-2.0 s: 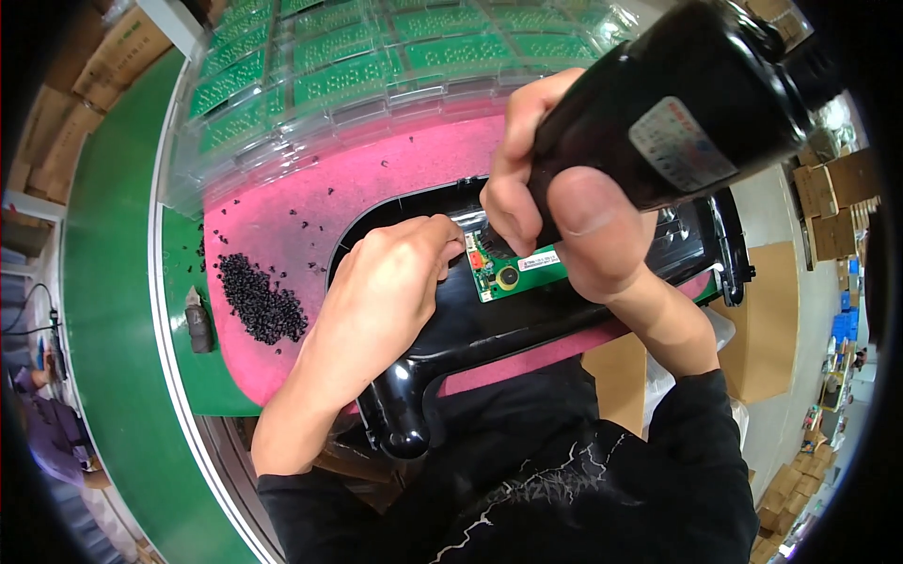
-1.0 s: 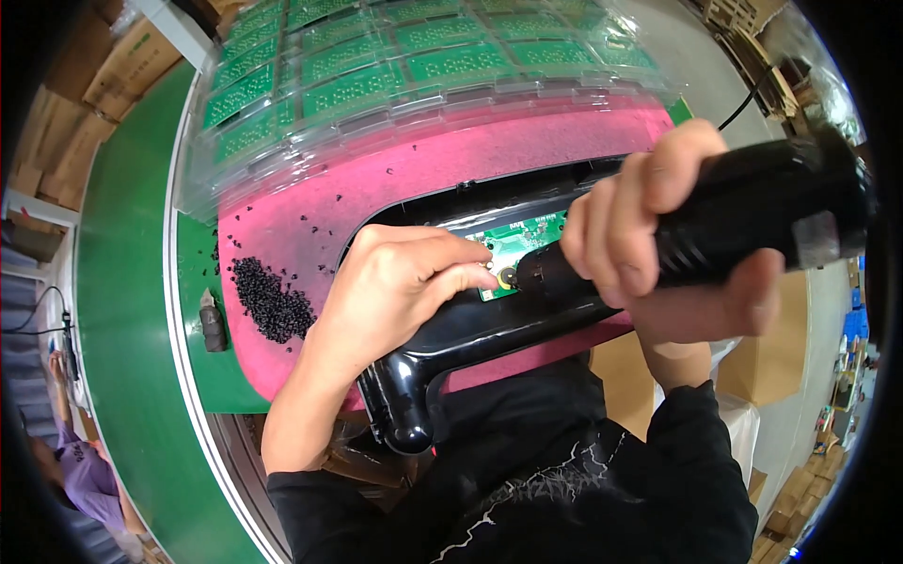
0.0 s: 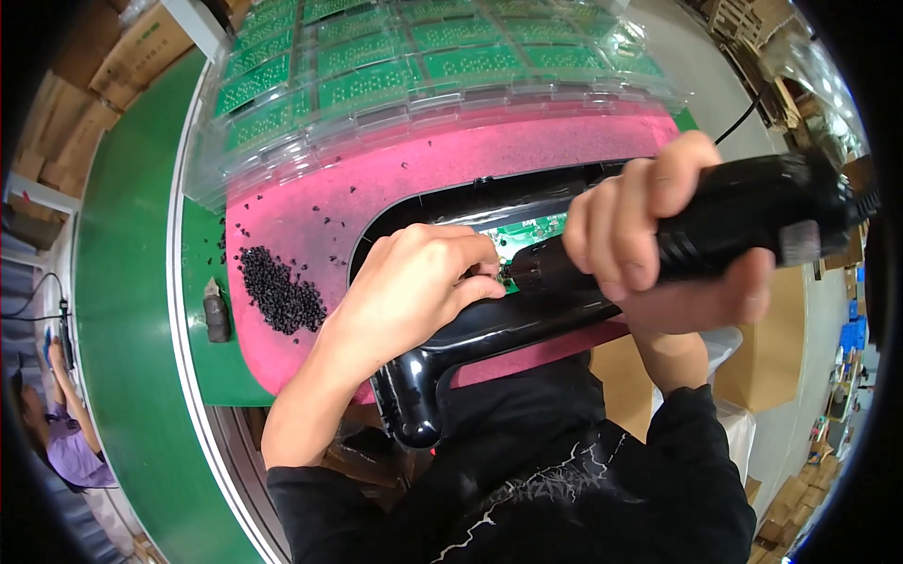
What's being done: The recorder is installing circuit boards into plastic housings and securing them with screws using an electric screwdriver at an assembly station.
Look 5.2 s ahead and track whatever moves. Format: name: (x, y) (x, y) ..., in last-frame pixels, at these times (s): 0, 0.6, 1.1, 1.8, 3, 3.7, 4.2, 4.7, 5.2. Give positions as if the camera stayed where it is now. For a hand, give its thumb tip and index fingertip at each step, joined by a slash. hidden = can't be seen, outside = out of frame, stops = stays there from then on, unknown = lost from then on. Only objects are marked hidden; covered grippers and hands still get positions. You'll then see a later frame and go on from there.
black electric screwdriver: (691, 226) (742, 212) (734, 205) (673, 132) (649, 120) stops
black plastic housing: (543, 303) (569, 264) (585, 262) (569, 278) hidden hidden (125, 421) stops
black plastic housing: hidden hidden hidden hidden (671, 297) (674, 301) (732, 309) (637, 254) (568, 241)
left hand: (493, 291)/(477, 267) (509, 303)/(452, 196) (440, 212)/(409, 187) (452, 241)/(446, 212) (126, 239)/(120, 223) (100, 273)/(92, 257) (270, 133)/(262, 92) (537, 210)/(531, 138) (475, 190)/(462, 174)
right hand: (792, 271)/(667, 181) (799, 238)/(713, 167) (754, 222)/(673, 173) (734, 122)/(712, 122) (613, 319)/(620, 326) (614, 297)/(626, 317) (665, 377)/(687, 365) (757, 345)/(757, 331) (564, 95)/(550, 52)

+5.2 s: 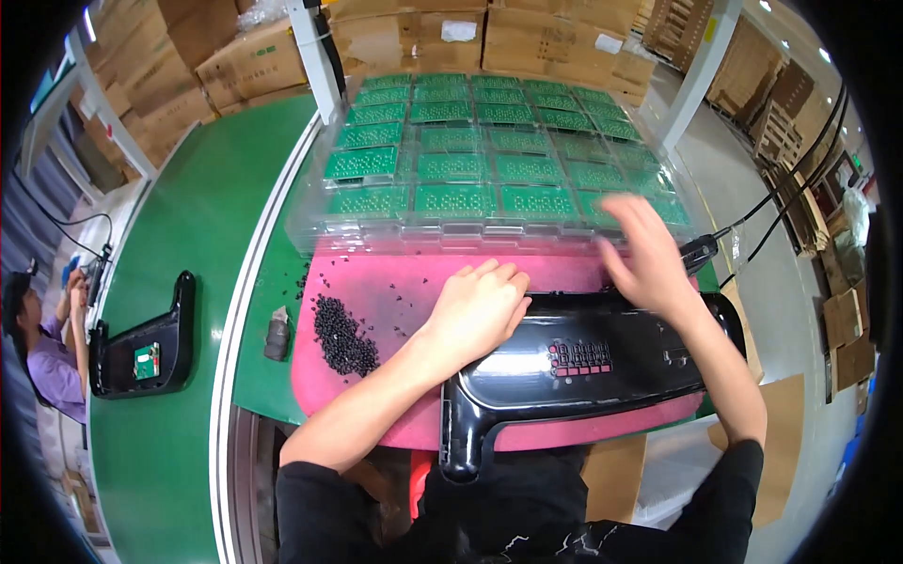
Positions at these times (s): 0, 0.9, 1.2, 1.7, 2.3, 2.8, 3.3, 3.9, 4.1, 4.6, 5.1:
black electric screwdriver: (684, 258) (684, 258) (684, 258) (684, 258) (684, 258) (684, 258) (684, 258) (684, 258) (684, 258) (669, 248) (705, 284)
green circuit board: hidden (585, 203) (604, 364) (577, 418) (575, 362) (565, 357) stops
left hand: (523, 305)/(516, 290) (558, 304)/(527, 210) (558, 384)/(577, 369) (543, 403)/(549, 386) (527, 392)/(541, 335) (513, 387)/(525, 333) (515, 388)/(525, 333) (530, 394)/(539, 324) (501, 289)/(487, 273) (423, 272)/(414, 267) (541, 338)/(540, 326)
right hand: (608, 241)/(604, 205) (635, 309)/(613, 223) (636, 387)/(662, 315) (630, 406)/(623, 398) (607, 387)/(611, 335) (600, 385)/(605, 327) (599, 384)/(605, 327) (605, 385)/(609, 323) (645, 355)/(652, 301) (702, 210)/(728, 201) (778, 255)/(728, 222)

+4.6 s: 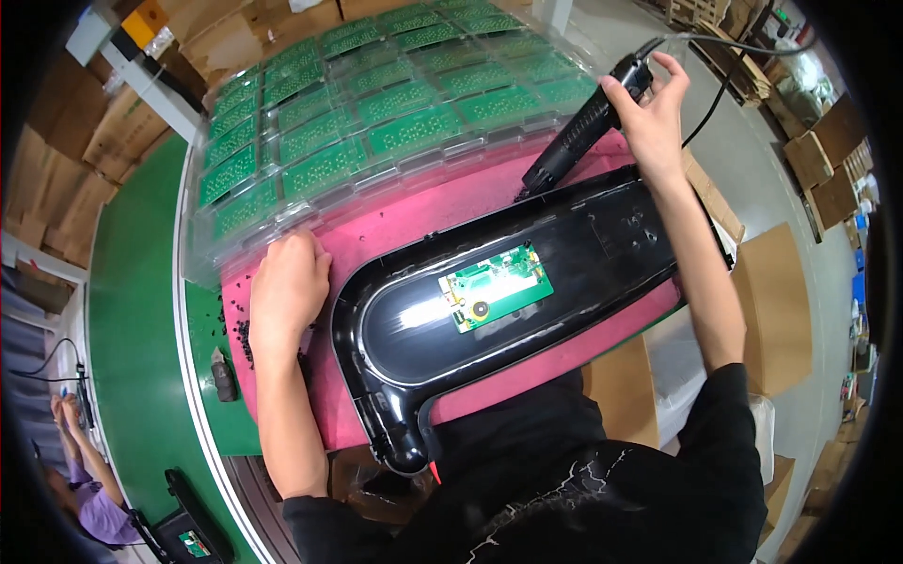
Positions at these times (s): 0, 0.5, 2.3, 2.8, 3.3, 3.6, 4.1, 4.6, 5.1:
black electric screwdriver: (584, 127) (627, 156) (634, 167) (614, 146) (621, 234) (608, 246) (594, 255) (545, 267) (592, 239)
black plastic housing: (529, 282) (529, 282) (529, 282) (529, 282) (529, 282) (529, 282) (507, 315) (488, 333) (513, 314)
left hand: (324, 256)/(314, 254) (456, 282)/(448, 269) (463, 292)/(452, 289) (454, 310)/(454, 303) (479, 306)/(467, 293) (476, 312)/(468, 297) (462, 264)/(450, 266) (447, 256)/(443, 249) (477, 306)/(465, 294)
right hand: (606, 74)/(636, 56) (717, 93)/(629, 68) (649, 135)/(582, 133) (567, 158)/(526, 153) (764, 266)/(681, 189) (753, 287)/(657, 210) (675, 329)/(561, 248) (521, 354)/(470, 279) (737, 238)/(622, 184)

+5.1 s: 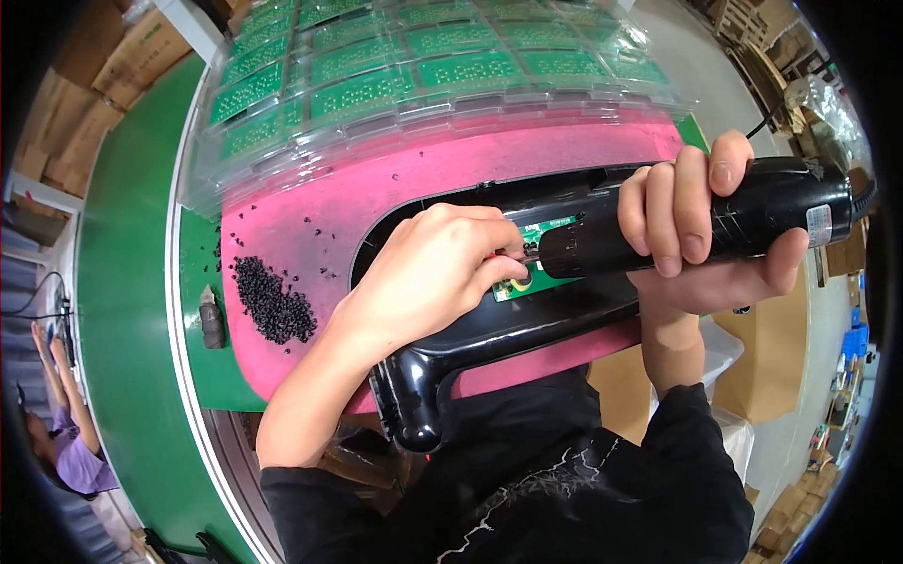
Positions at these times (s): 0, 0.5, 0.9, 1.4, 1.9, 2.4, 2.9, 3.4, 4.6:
black electric screwdriver: (691, 221) (701, 216) (673, 192) (618, 121) (592, 95) (414, 175) (362, 241) (433, 279) (549, 92)
black plastic housing: (550, 289) (550, 289) (557, 290) (554, 287) (564, 283) (582, 255) stops
left hand: (515, 272)/(504, 257) (493, 223)/(497, 214) (478, 190)/(481, 182) (485, 201)/(477, 197) (488, 233)/(497, 209) (485, 300)/(473, 287) (448, 340)/(437, 329) (460, 366)/(424, 359) (458, 267)/(454, 262)
right hand: (813, 259)/(728, 173) (810, 255)/(711, 164) (704, 218)/(612, 144) (497, 215)/(503, 109) (501, 201)/(503, 102) (512, 463)/(496, 447) (550, 259)/(542, 231) (506, 291)/(492, 265) (525, 200)/(496, 105)

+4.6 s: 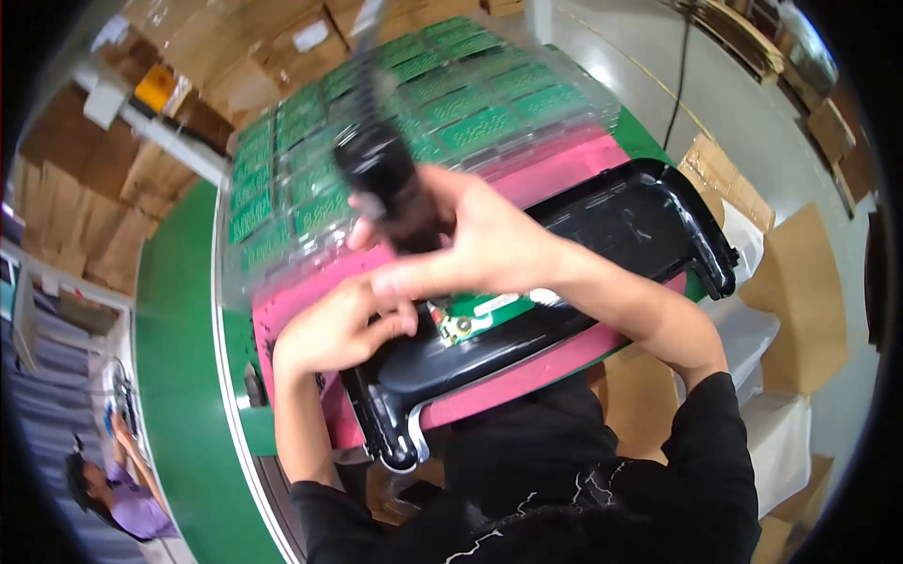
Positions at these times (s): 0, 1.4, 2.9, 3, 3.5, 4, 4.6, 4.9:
black electric screwdriver: (395, 197) (586, 280) (647, 214) (636, 211) (588, 187) (544, 153) stops
black plastic housing: (543, 296) (543, 296) (512, 313) (511, 314) (528, 310) (540, 270) hidden hidden
white foam wrapping sheet: (748, 345) (748, 345) (748, 345) (748, 345) (748, 345) (748, 345) (748, 345) (721, 372)
left hand: (410, 328)/(409, 324) (443, 323)/(445, 317) (369, 292)/(360, 277) (361, 287)/(350, 265) (402, 299)/(400, 280) (378, 315)/(374, 310) (228, 345)/(222, 325) (199, 325)/(200, 305)
right hand: (384, 283)/(369, 218) (615, 346)/(536, 243) (538, 267)/(534, 217) (523, 271)/(518, 221) (574, 123)/(549, 137) outside/(576, 533) (757, 308)/(752, 309) (690, 395)/(705, 411)

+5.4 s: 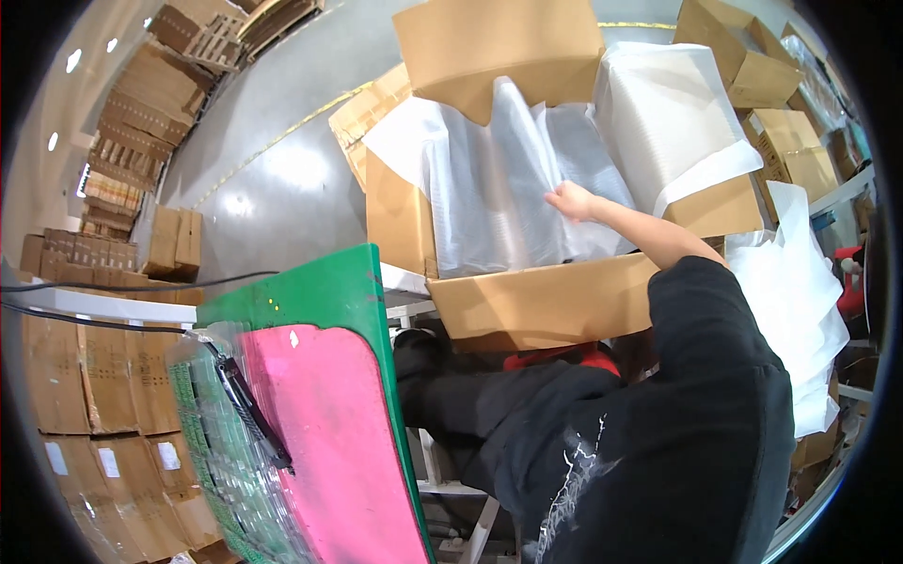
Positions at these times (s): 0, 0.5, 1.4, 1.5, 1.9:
white foam wrapping sheet: (550, 162) (581, 78) (505, 54) (460, 48) (610, 32)
left hand: outside outside (402, 507)/(404, 498) (409, 508)/(408, 500) (422, 506)/(419, 498)
right hand: (542, 199)/(558, 211) outside (511, 1)/outside outside outside

